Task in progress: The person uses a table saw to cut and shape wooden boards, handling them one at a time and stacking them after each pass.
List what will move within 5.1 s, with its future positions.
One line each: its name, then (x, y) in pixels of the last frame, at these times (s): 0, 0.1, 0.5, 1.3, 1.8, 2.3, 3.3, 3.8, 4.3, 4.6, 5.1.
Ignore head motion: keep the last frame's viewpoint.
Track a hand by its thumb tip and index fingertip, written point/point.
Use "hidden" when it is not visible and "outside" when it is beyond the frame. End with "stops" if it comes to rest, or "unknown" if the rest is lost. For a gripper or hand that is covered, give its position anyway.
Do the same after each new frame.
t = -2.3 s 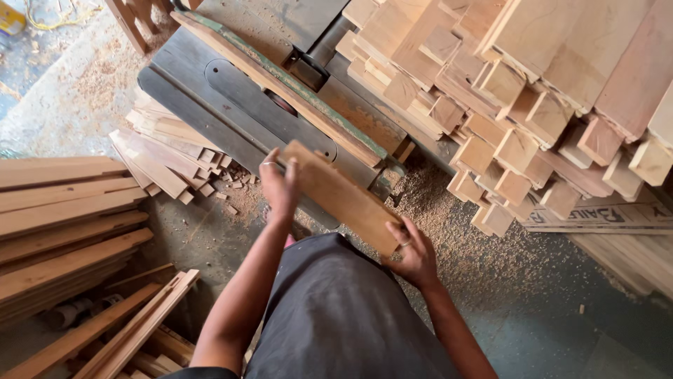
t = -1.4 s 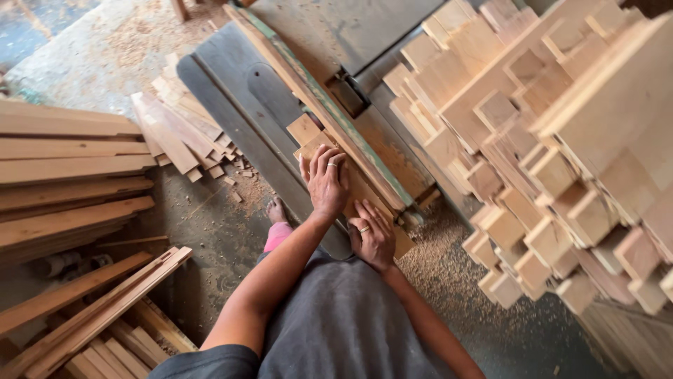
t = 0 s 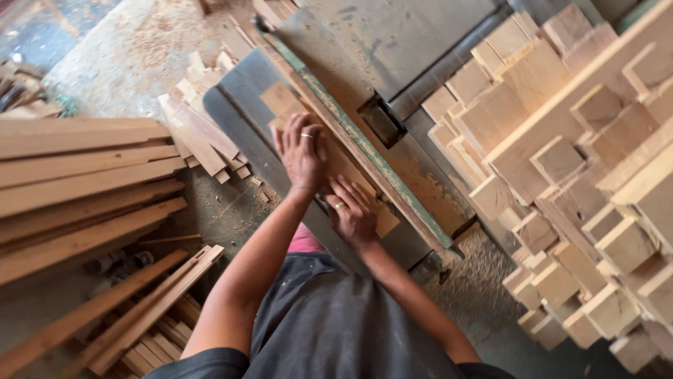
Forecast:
short wooden board with tenon ends: (330, 161) (323, 155) (297, 132) (281, 98) (259, 85) (202, 156) (332, 268) (414, 275) (405, 266) (382, 234) (364, 206)
left hand: (322, 135)/(320, 131) (314, 128)/(313, 127) (288, 105)/(286, 104) (271, 70)/(269, 66) (203, 30)/(199, 45) (196, 83)/(198, 55) (278, 203)/(304, 187) (396, 276)/(381, 290) (385, 250)/(371, 264) (359, 216)/(348, 232) (342, 186)/(330, 207)
right hand: (332, 198)/(328, 196) (322, 191)/(319, 187) (296, 167)/(292, 161) (279, 134)/(277, 129) (227, 145)/(228, 134) (262, 266)/(258, 251) (404, 378)/(411, 363) (470, 330)/(465, 320) (403, 305)/(410, 291) (380, 274)/(383, 262) (362, 244)/(365, 233)

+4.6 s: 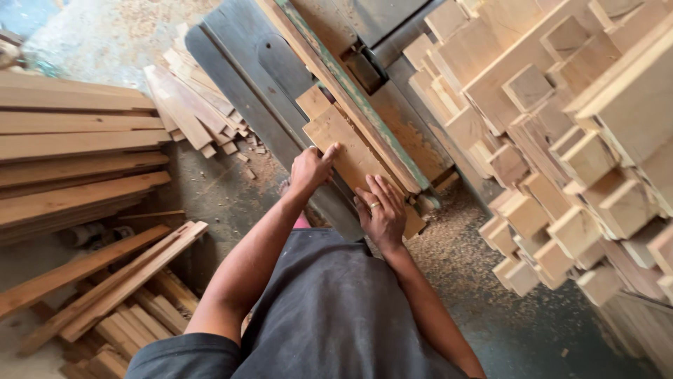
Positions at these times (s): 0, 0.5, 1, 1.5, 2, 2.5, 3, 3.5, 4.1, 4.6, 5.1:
short wooden board with tenon ends: (360, 163) (345, 143) (330, 122) (346, 138) (342, 138) (315, 109) (271, 51) (233, 68) (197, 92) (212, 108) (246, 157)
left hand: (339, 144)/(328, 166) (323, 116)/(312, 142) (304, 91)/(295, 119) (321, 118)/(311, 140) (326, 104)/(318, 85) (302, 66)/(294, 52) outside outside (106, 4)/outside (175, 61)/(194, 52) (232, 148)/(241, 152)
right hand: (357, 199)/(361, 189) (340, 166)/(344, 159) (321, 140)/(325, 133) (338, 167)/(341, 161) (337, 160)/(342, 154) (313, 118)/(317, 117) (259, 48)/(262, 51) (251, 56)/(255, 46) (208, 181)/(222, 181) (209, 175)/(212, 176) (225, 161)/(238, 173)

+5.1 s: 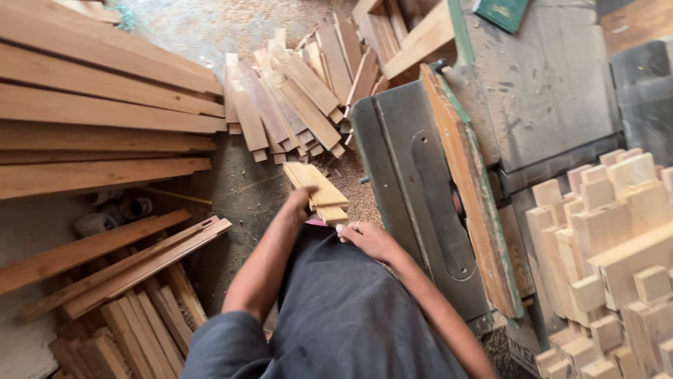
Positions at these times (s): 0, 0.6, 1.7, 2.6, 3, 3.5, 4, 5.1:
short wooden board with tenon ends: (317, 189) (323, 90) stops
short wooden board with tenon ends: outside outside outside outside (484, 369) (496, 336) (509, 326) (509, 251)
left hand: (318, 186)/(321, 190) (358, 189)/(352, 189) outside/(666, 351) (383, 299)/(383, 297) (449, 273)/(440, 297) (490, 310)/(502, 302) (499, 291)/(505, 287) (486, 218)/(491, 213)
right hand: (342, 229)/(342, 239) (409, 242)/(396, 241) (485, 355)/(467, 341) outside outside outside/(513, 376) (472, 335)/(480, 328) (465, 270)/(470, 263)

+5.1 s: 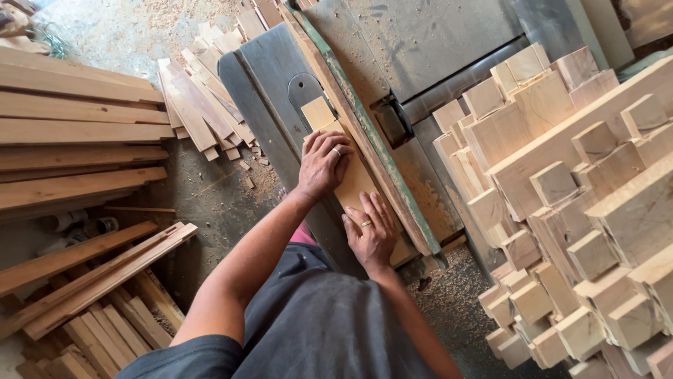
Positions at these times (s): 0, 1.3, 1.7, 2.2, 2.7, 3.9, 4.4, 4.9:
short wooden board with tenon ends: (355, 181) (298, 63) (290, 65) (307, 174) (371, 244) (340, 141) (334, 146) (305, 90)
left hand: (349, 156)/(350, 150) (296, 62)/(296, 59) (287, 58)/(281, 36) (305, 172)/(299, 139) (367, 220)/(362, 191) (335, 122)/(325, 97) (346, 144)/(334, 124) (318, 96)/(304, 78)
right hand: (346, 215)/(350, 207) (290, 124)/(293, 120) (283, 114)/(285, 109) (305, 224)/(305, 218) (364, 276)/(370, 273) (330, 185)/(336, 183) (340, 205)/(341, 202) (312, 154)/(311, 150)

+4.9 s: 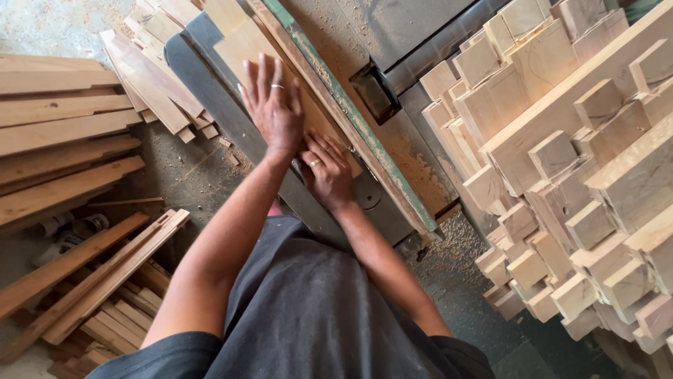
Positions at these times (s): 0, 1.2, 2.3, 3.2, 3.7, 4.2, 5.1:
short wooden board with tenon ends: (282, 89) (169, 66) (136, 132) (310, 186) (356, 233) (383, 234) (324, 148)
left hand: (297, 79)/(278, 59) (124, 4)/outside (88, 49)/(119, 18) (289, 165)/(295, 174) (338, 224)/(332, 247) (364, 223)/(364, 244) (321, 154)/(305, 175)
right hand: (302, 155)/(300, 151) (272, 201)/(266, 192) (197, 274)/(213, 235) (360, 261)/(352, 255) (402, 284)/(410, 281) (381, 270)/(388, 261) (324, 191)/(331, 186)

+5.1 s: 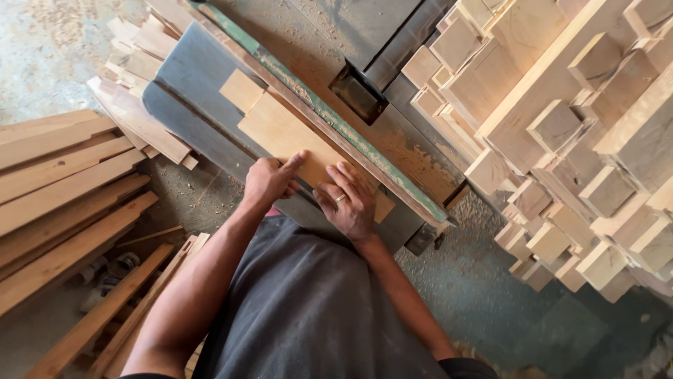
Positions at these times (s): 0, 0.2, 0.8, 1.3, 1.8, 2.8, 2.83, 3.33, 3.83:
short wooden board with tenon ends: (305, 147) (296, 136) (283, 120) (236, 106) (209, 78) (190, 210) (196, 209) (147, 122) hidden
left hand: (304, 154)/(294, 178) (292, 143)/(286, 173) (276, 126)/(274, 157) (226, 103)/(228, 133) (139, 58)/(167, 66) (172, 198)/(191, 190) (177, 196)/(196, 189) (167, 139)/(161, 139) (230, 191)/(234, 190)
right hand: (317, 191)/(322, 184) (310, 183)/(313, 175) (297, 166)/(301, 158) (248, 147)/(254, 140) (212, 183)/(216, 168) (342, 229)/(335, 221) (344, 228)/(338, 219) (381, 230)/(377, 219) (369, 240)/(365, 230)

